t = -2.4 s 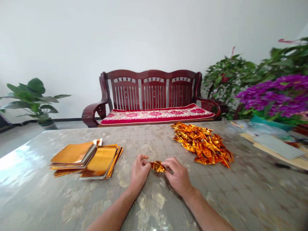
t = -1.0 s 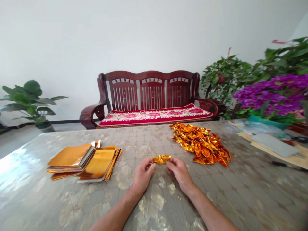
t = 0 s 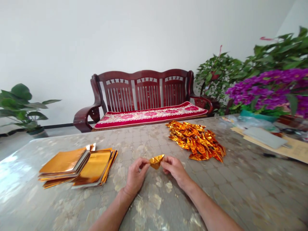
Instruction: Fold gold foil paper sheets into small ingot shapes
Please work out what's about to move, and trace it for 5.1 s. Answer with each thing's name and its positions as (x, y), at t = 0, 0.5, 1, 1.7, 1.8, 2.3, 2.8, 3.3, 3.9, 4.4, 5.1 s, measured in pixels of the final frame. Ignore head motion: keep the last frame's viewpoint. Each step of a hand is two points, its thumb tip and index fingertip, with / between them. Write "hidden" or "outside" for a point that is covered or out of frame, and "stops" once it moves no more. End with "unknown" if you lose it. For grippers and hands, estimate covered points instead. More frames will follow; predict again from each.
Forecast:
right hand: (161, 162)/(163, 164) (166, 157)/(163, 155) (164, 157)/(164, 157) (168, 157)/(170, 156) (167, 157)/(169, 157) (164, 156)/(165, 152) (165, 156)/(167, 157) (163, 156)/(166, 156) (165, 158)/(167, 158) stops

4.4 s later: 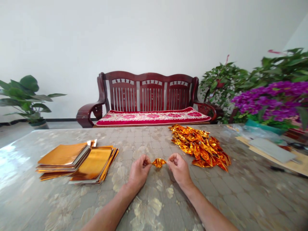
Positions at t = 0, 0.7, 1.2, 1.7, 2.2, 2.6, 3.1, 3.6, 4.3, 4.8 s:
gold foil ingot: (159, 163) (158, 163) (182, 148) (199, 139) (199, 140) (198, 141) hidden hidden hidden hidden
left hand: (149, 165)/(149, 167) (149, 164)/(148, 167) (149, 166)/(151, 161) (151, 168)/(153, 170) (152, 167)/(153, 171) (152, 167)/(153, 171) (149, 161)/(151, 164) (121, 150)/(124, 147) (92, 175)/(99, 169) (93, 169)/(97, 170)
right hand: (167, 161)/(170, 161) (167, 161)/(169, 161) (191, 152)/(194, 153) (208, 141)/(209, 142) (208, 142)/(207, 143) (207, 141)/(207, 141) (165, 160)/(162, 159) (164, 161)/(162, 161) stops

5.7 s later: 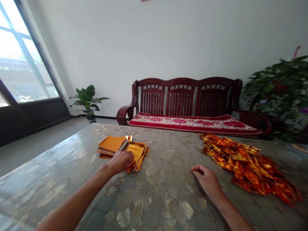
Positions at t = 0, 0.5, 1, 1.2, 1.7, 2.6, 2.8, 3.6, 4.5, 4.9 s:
gold foil sheet with white back: (135, 153) (135, 153) (135, 153) (133, 154) (134, 153) (178, 174) (178, 172) (178, 169) stops
left hand: (132, 160)/(131, 163) (128, 175)/(131, 165) (127, 169)/(130, 163) (126, 169)/(130, 163) (134, 163)/(134, 164) (174, 189)/(178, 195) (175, 189)/(180, 189) (167, 181)/(173, 173) (170, 176)/(168, 181) (168, 176)/(167, 181)
right hand: (194, 170)/(192, 171) (194, 170)/(192, 170) (194, 170)/(192, 170) (194, 170)/(192, 170) (194, 170)/(192, 170) (191, 171)/(189, 170) (192, 168)/(192, 172) (186, 178)/(184, 182) (187, 179)/(189, 185) (186, 179)/(190, 187)

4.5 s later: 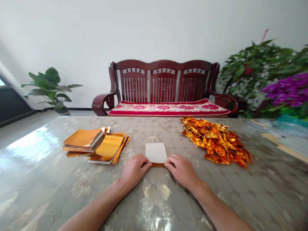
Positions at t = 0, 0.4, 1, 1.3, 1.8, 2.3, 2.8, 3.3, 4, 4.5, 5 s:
left hand: (150, 163)/(148, 167) (148, 163)/(147, 168) (148, 162)/(144, 167) (148, 162)/(143, 167) (147, 164)/(144, 168) (147, 166)/(146, 166) (147, 164)/(145, 169) (146, 163)/(143, 168) (146, 164)/(144, 168) (151, 167)/(156, 166) (153, 175)/(153, 174)
right hand: (166, 162)/(168, 168) (165, 163)/(169, 169) (165, 164)/(170, 169) (166, 164)/(170, 169) (165, 164)/(170, 169) (165, 165)/(170, 169) (167, 163)/(171, 169) (168, 163)/(171, 169) (168, 164)/(170, 169) (167, 164)/(168, 162) (161, 171)/(159, 173)

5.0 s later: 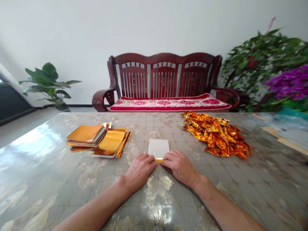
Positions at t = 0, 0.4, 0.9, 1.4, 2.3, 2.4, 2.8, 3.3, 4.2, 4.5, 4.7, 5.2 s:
gold foil sheet with white back: (159, 150) (159, 151) (159, 151) (160, 150) (159, 150) (158, 150) (157, 150) (157, 147) (143, 146) (145, 148) (146, 149) (156, 149)
left hand: (155, 168)/(156, 167) (148, 170)/(150, 169) (147, 170)/(149, 169) (147, 157)/(146, 159) (145, 154)/(143, 148) (145, 154)/(143, 147) (146, 154)/(143, 156) (154, 160)/(155, 161) (153, 157)/(152, 156) (146, 159)/(144, 153) (145, 160)/(144, 156) (154, 159)/(155, 160)
right hand: (163, 164)/(162, 165) (169, 161)/(168, 167) (171, 162)/(171, 167) (166, 166)/(163, 169) (163, 168)/(160, 171) (162, 168)/(160, 171) (162, 169)/(159, 172) (163, 161)/(162, 153) (167, 160)/(162, 158) (165, 158)/(160, 156) (164, 159)/(159, 155) (162, 159)/(161, 159)

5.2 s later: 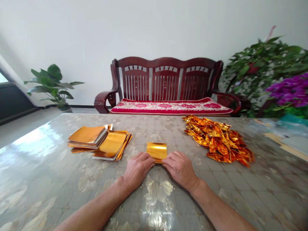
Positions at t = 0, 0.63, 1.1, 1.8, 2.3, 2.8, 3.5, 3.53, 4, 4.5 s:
left hand: (154, 163)/(155, 164) (149, 162)/(148, 166) (148, 161)/(144, 164) (149, 159)/(143, 163) (149, 159)/(143, 162) (150, 160)/(151, 159) (151, 172)/(157, 165) (151, 172)/(157, 165) (150, 169)/(156, 165) (151, 164)/(151, 165)
right hand: (163, 163)/(162, 163) (164, 163)/(165, 166) (166, 161)/(168, 166) (165, 160)/(169, 165) stops

